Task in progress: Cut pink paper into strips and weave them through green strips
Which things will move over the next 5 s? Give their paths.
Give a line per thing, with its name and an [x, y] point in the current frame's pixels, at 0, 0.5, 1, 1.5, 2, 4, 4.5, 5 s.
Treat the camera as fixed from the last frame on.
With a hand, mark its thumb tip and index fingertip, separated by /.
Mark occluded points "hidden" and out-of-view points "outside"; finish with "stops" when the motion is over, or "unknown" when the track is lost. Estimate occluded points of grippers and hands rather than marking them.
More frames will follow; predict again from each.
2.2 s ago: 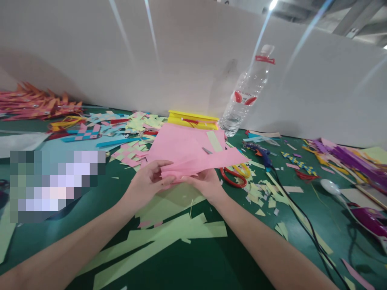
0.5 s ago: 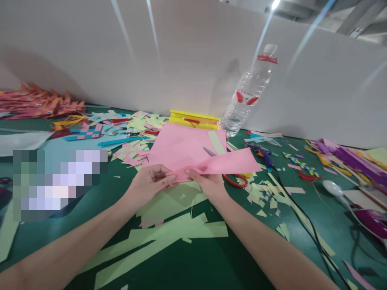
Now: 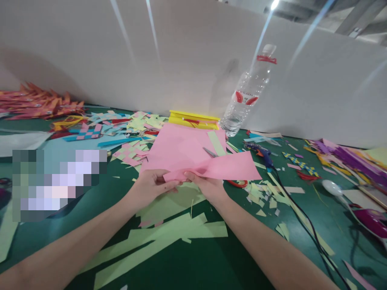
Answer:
folded pink paper strip: [212, 168] [212, 168] [211, 169] [211, 168] [203, 165] [195, 164] stops
left hand: [183, 181]/[178, 185] [182, 181]/[177, 187] [182, 181]/[179, 186] [182, 182]/[179, 185] [181, 180]/[175, 187] [178, 181]/[167, 183] stops
right hand: [184, 172]/[187, 170] [184, 173]/[187, 172] [184, 173]/[187, 171] [184, 173]/[187, 174] [188, 167]/[190, 174] [193, 160]/[201, 174] [197, 158]/[202, 170] [198, 157]/[204, 173]

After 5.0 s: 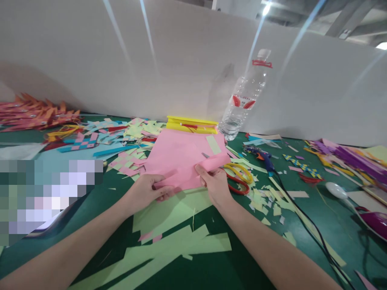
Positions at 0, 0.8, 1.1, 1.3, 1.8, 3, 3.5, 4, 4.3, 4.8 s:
folded pink paper strip: [192, 174] [193, 179] [194, 179] [190, 180] [187, 178] [185, 181] [186, 181] [199, 182] [202, 183] [206, 185]
left hand: [176, 187]/[169, 195] [176, 194]/[158, 199] [176, 196]/[158, 199] [173, 195]/[156, 198] [172, 198]/[156, 195] [172, 199]/[167, 199] [173, 194]/[159, 207] [180, 200]/[171, 211] [184, 201]/[168, 214] [183, 203]/[165, 214]
right hand: [196, 165]/[203, 181] [209, 167]/[210, 175] [207, 169]/[212, 176] [210, 164]/[212, 173] [210, 161]/[209, 173] [212, 160]/[212, 172] [211, 160]/[209, 169] [184, 193]/[184, 196] [185, 192]/[187, 201] [185, 191]/[190, 204]

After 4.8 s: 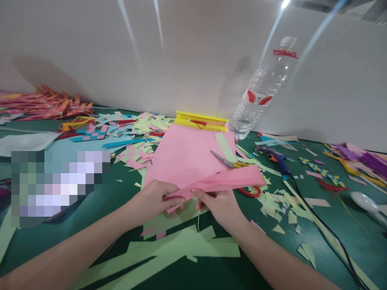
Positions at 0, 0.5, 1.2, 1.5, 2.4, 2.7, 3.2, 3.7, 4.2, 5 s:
folded pink paper strip: [215, 183] [214, 183] [206, 178] [200, 182] [211, 180] [206, 179] [208, 179] [208, 179] [207, 178] [210, 181]
left hand: [189, 200]/[170, 210] [189, 201]/[171, 210] [185, 200]/[170, 211] [185, 201]/[165, 208] [190, 210]/[173, 216] [189, 212]/[172, 214] [188, 213]/[176, 214] [188, 213]/[180, 213] [187, 214]/[180, 215] [189, 212]/[176, 217]
right hand: [191, 188]/[197, 202] [190, 190]/[195, 198] [196, 180]/[196, 186] [217, 165]/[217, 175] [191, 190]/[195, 207] [202, 176]/[197, 207] [202, 176]/[198, 205] [202, 177]/[202, 204] [201, 180]/[203, 204] [189, 197]/[204, 209]

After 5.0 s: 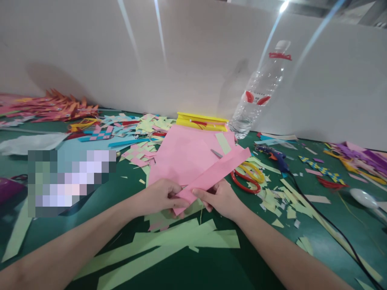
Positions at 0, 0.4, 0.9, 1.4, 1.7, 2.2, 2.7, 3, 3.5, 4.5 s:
folded pink paper strip: [210, 176] [210, 175] [203, 185] [195, 174] [193, 165] [175, 193] [169, 186] [166, 184] stops
scissors with red and yellow handles: [239, 172] [239, 172] [239, 172] [239, 172] [239, 172] [241, 167] [236, 167] [236, 164] [241, 169] [239, 186]
left hand: [191, 206]/[179, 210] [188, 211]/[178, 213] [187, 221]/[171, 217] [176, 192]/[165, 190] [167, 162]/[165, 155] [191, 192]/[198, 184] [184, 178]/[189, 176] [182, 179]/[187, 173] [188, 188]/[200, 182] [188, 189]/[197, 180]
right hand: [191, 191]/[205, 203] [205, 171]/[217, 198] [222, 159]/[231, 183] [229, 156]/[234, 178] [231, 161]/[236, 183] [234, 169]/[234, 182] [238, 173]/[242, 167] [241, 171]/[243, 162] [242, 180]/[245, 164] [245, 196]/[237, 178]

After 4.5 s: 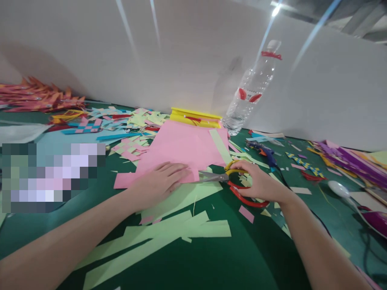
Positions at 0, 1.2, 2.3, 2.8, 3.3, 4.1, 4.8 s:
folded pink paper strip: [158, 178] [158, 180] [159, 183] [160, 185] [160, 184] [167, 191] [168, 192]
scissors with red and yellow handles: [231, 180] [221, 186] [219, 185] [217, 186] [217, 188] [220, 186] [216, 188]
left hand: [181, 183]/[190, 173] [186, 201]/[195, 179] [183, 183]/[193, 172] [173, 180]/[189, 178] [174, 180]/[188, 177] [177, 183]/[188, 177] [176, 183]/[191, 182]
right hand: [236, 188]/[229, 172] [228, 195]/[220, 179] [225, 194]/[218, 178] [224, 195]/[216, 178] [220, 197]/[213, 179] [226, 194]/[219, 178] [221, 197]/[214, 181]

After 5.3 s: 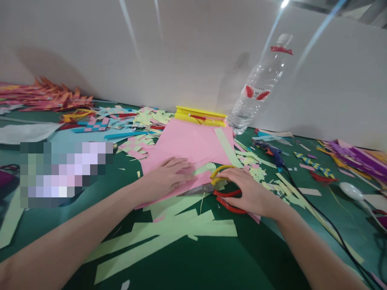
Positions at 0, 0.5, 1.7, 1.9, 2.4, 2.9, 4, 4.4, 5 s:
left hand: [185, 182]/[198, 179] [188, 182]/[190, 184] [185, 185]/[198, 181] [185, 184]/[197, 181] [187, 184]/[199, 181] [187, 184]/[199, 182] [189, 182]/[194, 181] [188, 184]/[200, 181] [187, 184]/[200, 181]
right hand: [222, 198]/[215, 182] [223, 200]/[217, 185] [228, 195]/[219, 181] [231, 195]/[220, 181] [221, 199]/[214, 183] [220, 201]/[213, 186] [225, 197]/[217, 183] [226, 196]/[219, 181] [223, 198]/[216, 184]

